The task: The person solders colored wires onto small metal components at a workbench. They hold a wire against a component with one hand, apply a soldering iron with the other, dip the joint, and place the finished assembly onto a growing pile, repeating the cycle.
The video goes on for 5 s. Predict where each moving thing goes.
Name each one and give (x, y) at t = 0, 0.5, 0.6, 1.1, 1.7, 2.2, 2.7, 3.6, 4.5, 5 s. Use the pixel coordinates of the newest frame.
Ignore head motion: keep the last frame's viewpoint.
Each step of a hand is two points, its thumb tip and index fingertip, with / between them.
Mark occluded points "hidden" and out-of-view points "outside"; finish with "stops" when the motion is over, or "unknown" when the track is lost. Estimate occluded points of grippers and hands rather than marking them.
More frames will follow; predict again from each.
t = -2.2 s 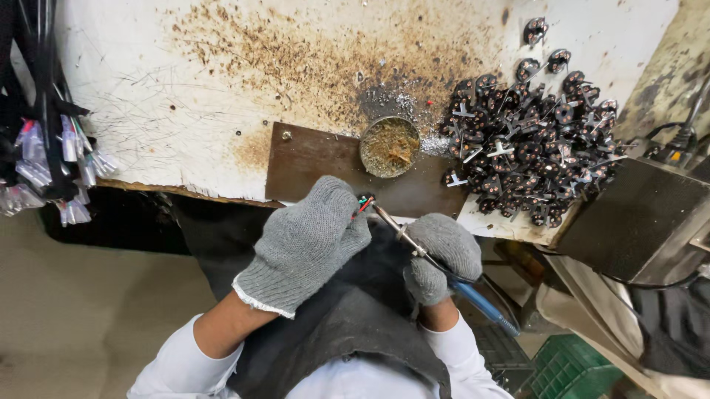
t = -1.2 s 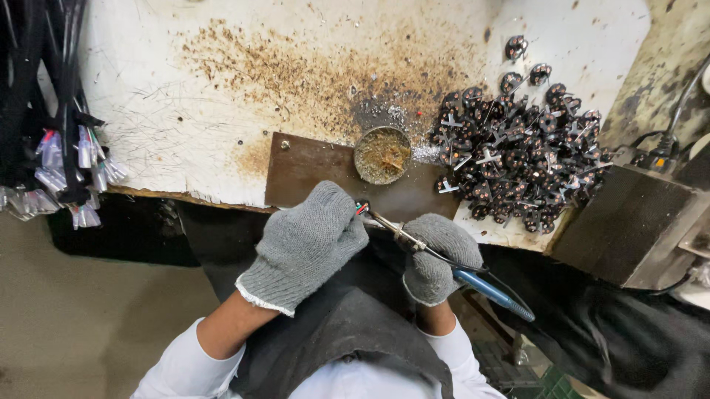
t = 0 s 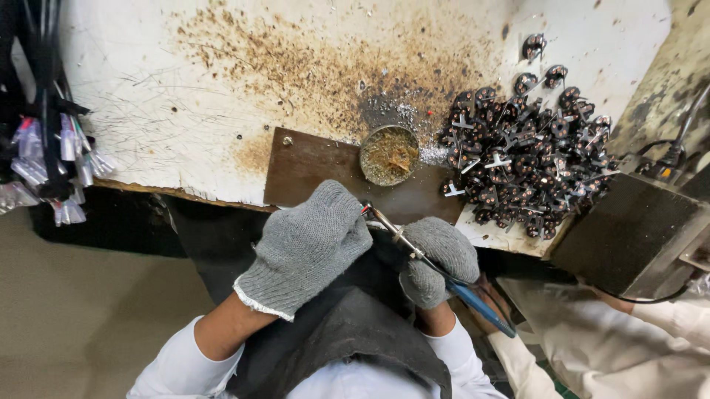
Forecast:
blue-handled soldering iron: (442, 274) (502, 283) (565, 327) (445, 269) (376, 260) (418, 253) (401, 248) (394, 233) (465, 230) (422, 291)
black cable with red and green wires: (363, 211) (356, 215) (356, 219) (352, 217) (305, 216) (291, 207) (304, 209) (303, 226) hidden hidden
small round black component: (366, 206) (359, 213) (360, 217) (357, 215) (311, 209) (305, 190) (319, 189) (354, 193) hidden hidden
small round black component: (451, 190) (451, 190) (451, 190) (442, 193) (368, 207) (409, 209) (393, 207) hidden (384, 201) (384, 201)
left hand: (363, 227)/(351, 218) (356, 230)/(344, 222) (356, 233)/(344, 224) (353, 230)/(340, 223) (311, 221)/(295, 219) (305, 201)/(292, 204) (321, 205)/(305, 208) (278, 236)/(293, 224) outside (343, 264)/(355, 243)
right hand: (404, 258)/(402, 241) (480, 271)/(473, 251) (460, 248)/(468, 239) (444, 219)/(451, 204) (377, 234)/(371, 224) (407, 214)/(419, 214) (387, 213)/(399, 203) (379, 216)/(394, 205) (449, 211)/(452, 198) (385, 276)/(390, 285)

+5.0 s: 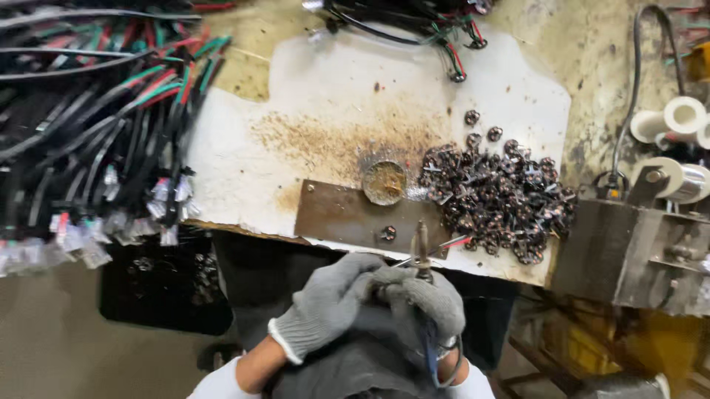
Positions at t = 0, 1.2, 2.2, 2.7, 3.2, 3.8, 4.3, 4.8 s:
blue-handled soldering iron: (425, 299) (465, 282) (441, 288) (463, 283) (437, 271) (445, 288) (426, 299) (427, 298)
black cable with red and green wires: (397, 264) (394, 282) (388, 276) (359, 249) (375, 216) (350, 259) (366, 249) (361, 259)
left hand: (363, 289)/(372, 274) (390, 284)/(388, 273) (388, 284)/(386, 275) (380, 242)/(375, 236) (392, 200)/(382, 207) (370, 249)/(367, 239) (374, 246)/(371, 235) (378, 249)/(370, 246)
right hand: (395, 292)/(397, 291) (426, 288)/(466, 254) (402, 283)/(424, 254) (428, 268)/(459, 251) (412, 245)/(418, 240) (414, 261)/(418, 259) (404, 293)/(410, 277) (409, 281)/(413, 267)

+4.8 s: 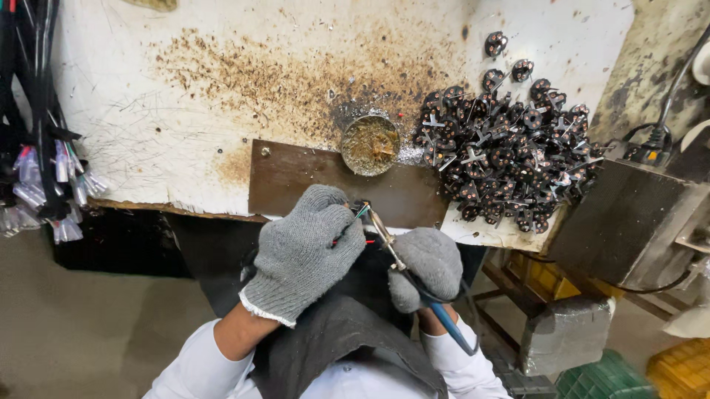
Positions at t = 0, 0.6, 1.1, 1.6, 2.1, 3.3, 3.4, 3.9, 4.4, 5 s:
blue-handled soldering iron: (415, 282) (431, 275) (430, 273) (434, 269) (496, 267) (426, 258) (425, 256) (413, 249) (421, 249) (434, 235)
small round black component: (362, 207) (362, 207) (362, 207) (362, 207) (362, 207) (372, 216) (371, 215) (382, 172) (383, 196) (384, 212)
black cable with red and green wires: (336, 239) (336, 239) (337, 239) (336, 239) (336, 240) (362, 241) (361, 240) (330, 245) (164, 142) (353, 244)
left hand: (357, 227)/(348, 223) (358, 229)/(348, 222) (359, 227)/(350, 221) (359, 224)/(349, 220) (359, 224)/(348, 223) (362, 265)/(360, 248) (361, 266)/(359, 250) (373, 220)/(365, 212) (357, 119)/(344, 112) (373, 244)/(366, 231)
right hand: (395, 263)/(400, 241) (398, 266)/(406, 241) (390, 256)/(395, 241) (397, 253)/(399, 239) (448, 220)/(452, 209) (377, 261)/(413, 221) (378, 259)/(414, 222) (389, 222)/(400, 215) (390, 222)/(398, 217) (383, 240)/(424, 202)

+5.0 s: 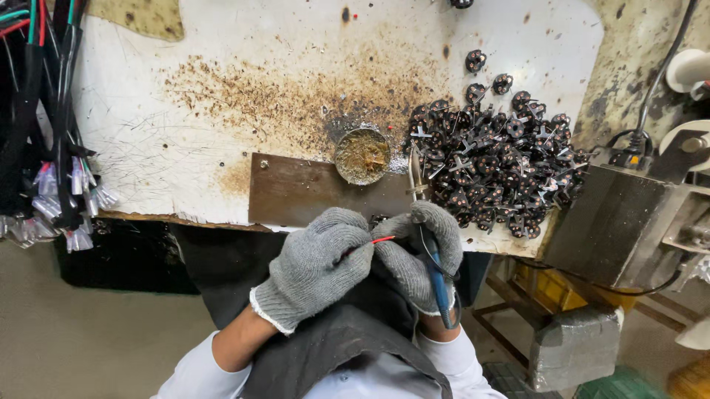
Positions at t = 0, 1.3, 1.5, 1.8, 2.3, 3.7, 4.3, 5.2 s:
blue-handled soldering iron: (428, 242) (386, 254) (386, 255) (386, 257) (384, 256) (401, 259) (426, 281) (428, 281)
small round black component: (379, 221) (356, 218) (355, 217) (355, 216) (353, 217) stops
black cable with red and green wires: (349, 252) (326, 236) (327, 238) (332, 238) (322, 227) (331, 240) stops
left hand: (368, 251)/(362, 238) (344, 231)/(333, 225) (345, 237)/(333, 230) (348, 237)/(336, 232) (342, 215)/(329, 219) (349, 235)/(330, 233) stops
right hand: (379, 248)/(417, 210) (358, 230)/(374, 230) (360, 232)/(375, 229) (358, 231)/(372, 227) (364, 230)/(369, 229) (381, 248)/(397, 229) (393, 264)/(395, 251) (396, 259)/(397, 247)

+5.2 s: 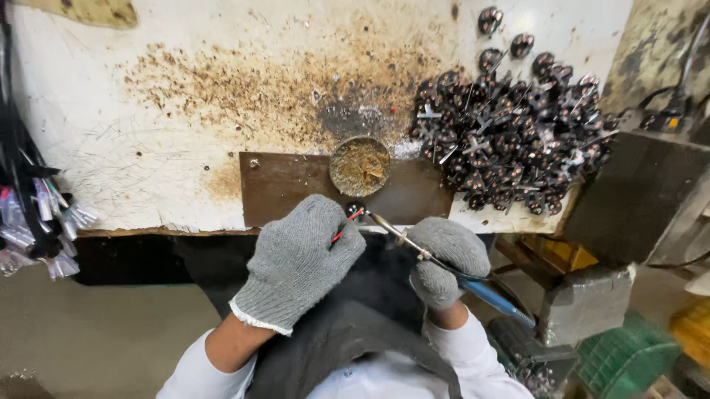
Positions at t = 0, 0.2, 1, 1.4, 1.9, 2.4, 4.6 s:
blue-handled soldering iron: (446, 272) (441, 273) (436, 275) (481, 254) (449, 258) (410, 247) (388, 231)
black cable with red and green wires: (336, 237) (337, 236) (340, 238) (339, 234) (343, 227) (333, 216) (307, 219)
left hand: (357, 232)/(340, 228) (357, 230)/(338, 228) (361, 233)/(339, 230) (360, 231)/(338, 229) (355, 219)/(339, 219) (349, 208)/(330, 207) (274, 225)/(279, 226)
right hand: (411, 251)/(409, 236) (409, 258)/(407, 237) (405, 259)/(406, 241) (459, 249)/(442, 224) (439, 221)/(463, 202) (401, 209)/(410, 193) (369, 206)/(394, 189)

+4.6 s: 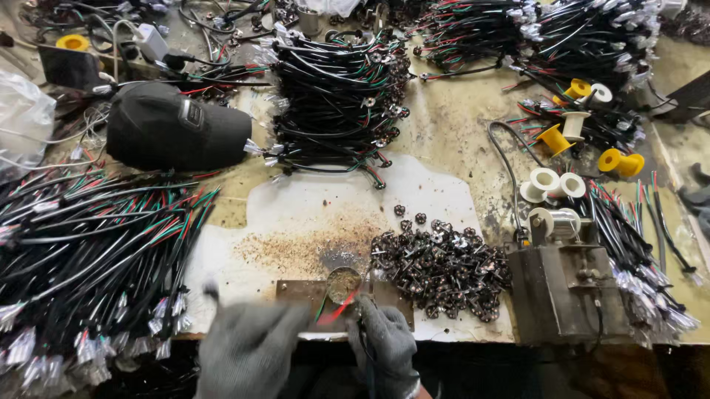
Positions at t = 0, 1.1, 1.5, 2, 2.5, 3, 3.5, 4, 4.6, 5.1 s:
blue-handled soldering iron: (367, 338) (390, 333) (409, 322) (393, 359) (404, 340) (403, 343) (400, 344) (405, 346) (409, 344) (396, 351)
black cable with red and green wires: hidden (155, 223) (370, 335) (333, 335) (353, 339) (349, 353) (344, 359) (339, 367) (339, 361) (325, 312)
left hand: (291, 327)/(294, 323) (139, 243)/(136, 243) (347, 345)/(359, 321) (335, 345)/(338, 334) (349, 344)/(352, 345) (341, 352)/(346, 358) (348, 347)/(349, 340) (358, 357)/(357, 349) (355, 352)/(352, 347) (340, 301)/(333, 306)
right hand: (354, 324)/(363, 301) (377, 323)/(384, 300) (371, 316)/(376, 292) (371, 340)/(367, 332) (369, 342)/(388, 303) (364, 345)/(384, 305) (367, 346)/(383, 307) (371, 351)/(388, 310) (378, 341)/(397, 303) (372, 333)/(374, 327)

